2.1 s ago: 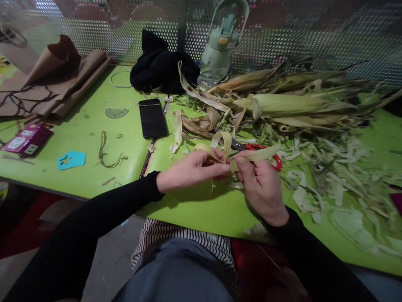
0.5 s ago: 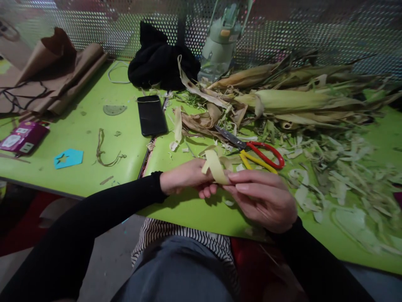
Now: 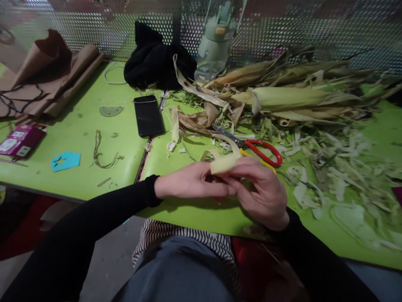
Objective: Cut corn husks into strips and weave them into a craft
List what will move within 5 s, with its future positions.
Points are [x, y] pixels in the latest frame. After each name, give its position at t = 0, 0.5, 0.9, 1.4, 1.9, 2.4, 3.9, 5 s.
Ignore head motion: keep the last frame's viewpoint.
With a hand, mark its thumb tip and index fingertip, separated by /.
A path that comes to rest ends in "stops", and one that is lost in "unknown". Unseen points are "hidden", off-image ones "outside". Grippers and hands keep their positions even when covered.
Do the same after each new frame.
pale corn husk strip weaving: [224, 163] [221, 157] [219, 159] [224, 174] [228, 174] [230, 173] [234, 177] [232, 175]
left hand: [239, 190]/[226, 192] [236, 171]/[231, 188] [245, 174]/[229, 189] [232, 182]/[217, 190] [232, 184]/[216, 193] [233, 176]/[221, 192] [236, 172]/[233, 189] [235, 163]/[229, 187]
right hand: [223, 175]/[219, 172] [231, 169]/[236, 169] [227, 173]/[230, 167] [226, 160]/[216, 153] [229, 160]/[232, 144] [239, 154]/[232, 151] [260, 167]/[241, 172] unknown

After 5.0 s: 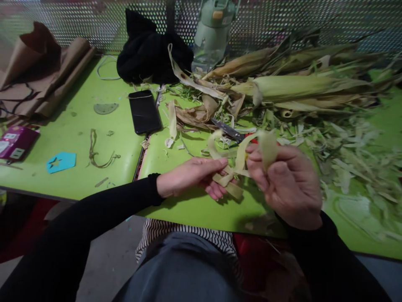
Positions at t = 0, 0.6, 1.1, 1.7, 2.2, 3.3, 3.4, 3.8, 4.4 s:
pale corn husk strip weaving: [232, 171] [226, 168] [222, 173] [221, 176] [226, 183] [229, 170] [230, 156] [230, 149] [229, 150]
left hand: [236, 158]/[230, 184] [233, 161]/[226, 183] [227, 162]/[219, 183] [231, 175]/[222, 181] [237, 183]/[228, 183] [237, 169]/[234, 165] [231, 157]/[231, 151] [239, 156]/[235, 141] [231, 157]/[232, 141]

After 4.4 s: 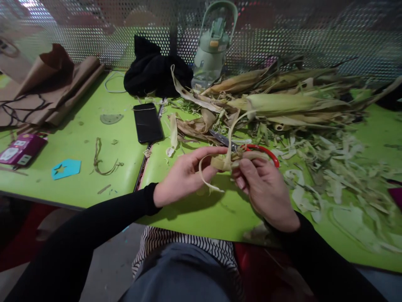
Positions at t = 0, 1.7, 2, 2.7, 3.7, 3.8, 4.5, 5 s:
pale corn husk strip weaving: [226, 160] [234, 179] [225, 186] [232, 186] [234, 185] [233, 183] [227, 179] [229, 172]
left hand: [227, 167]/[228, 153] [235, 173]/[220, 193] [248, 197]/[231, 192] [245, 210]/[218, 201] [240, 197]/[227, 198] [239, 195]/[232, 192] [226, 149]/[227, 170] [231, 168]/[228, 170]
right hand: [237, 158]/[233, 163] [235, 161]/[225, 162] [216, 176]/[219, 180] [232, 161]/[222, 168] [236, 162]/[240, 175] [234, 165]/[234, 174] [236, 169]/[230, 176] [232, 164]/[231, 173]

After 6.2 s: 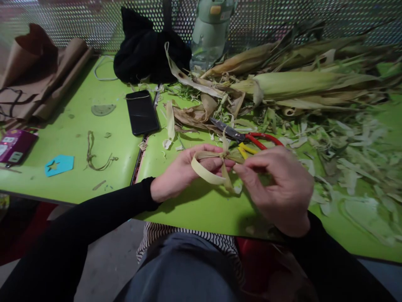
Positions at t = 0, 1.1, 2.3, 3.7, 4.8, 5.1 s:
pale corn husk strip weaving: [223, 161] [225, 169] [238, 191] [227, 156] [221, 165] [218, 172]
left hand: [227, 158]/[223, 154] [238, 172]/[229, 170] [233, 196]/[241, 195] [237, 171]/[232, 161] [236, 161]/[228, 156] [236, 164]/[227, 170]
right hand: [229, 165]/[237, 171] [229, 174]/[228, 179] [239, 154]/[238, 165] [225, 167]/[232, 160] [229, 158]/[229, 165] [225, 164]/[228, 165]

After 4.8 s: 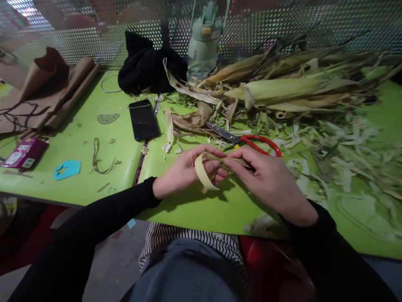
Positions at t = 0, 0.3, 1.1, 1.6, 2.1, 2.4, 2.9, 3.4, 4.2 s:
pale corn husk strip weaving: [216, 164] [214, 171] [215, 156] [215, 159] [226, 150] [217, 151] [218, 157] [223, 160] [220, 161]
left hand: [228, 159]/[223, 156] [229, 162]/[222, 169] [222, 154]/[216, 149] [221, 157]/[220, 153] [214, 154]/[225, 145] [217, 145]/[211, 144] [224, 164]/[225, 160] [230, 176]/[227, 166] [227, 167]/[221, 158]
right hand: [223, 158]/[225, 165] [220, 163]/[224, 165] [218, 168]/[220, 178] [217, 175]/[222, 188] [230, 161]/[230, 167] [223, 165]/[228, 161] [225, 161]/[225, 160] [227, 157]/[234, 159] [234, 150]/[223, 161]

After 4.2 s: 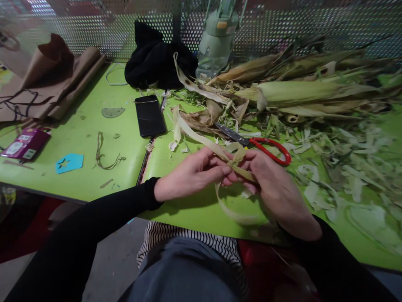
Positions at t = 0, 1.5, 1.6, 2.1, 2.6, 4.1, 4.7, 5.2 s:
pale corn husk strip weaving: [231, 164] [233, 173] [232, 173] [221, 161] [231, 163] [226, 168] [222, 161] [223, 167]
left hand: [241, 171]/[232, 160] [237, 165]/[236, 171] [239, 167]/[236, 173] [226, 152]/[217, 155] [230, 171]/[228, 164] [224, 166]/[230, 164] [223, 158]/[224, 155] [219, 172]/[224, 170]
right hand: [248, 153]/[233, 164] [249, 160]/[243, 163] [246, 159]/[242, 166] [225, 173]/[218, 168] [244, 167]/[243, 163] [238, 170]/[236, 171] [229, 176]/[233, 184] [236, 176]/[242, 186]

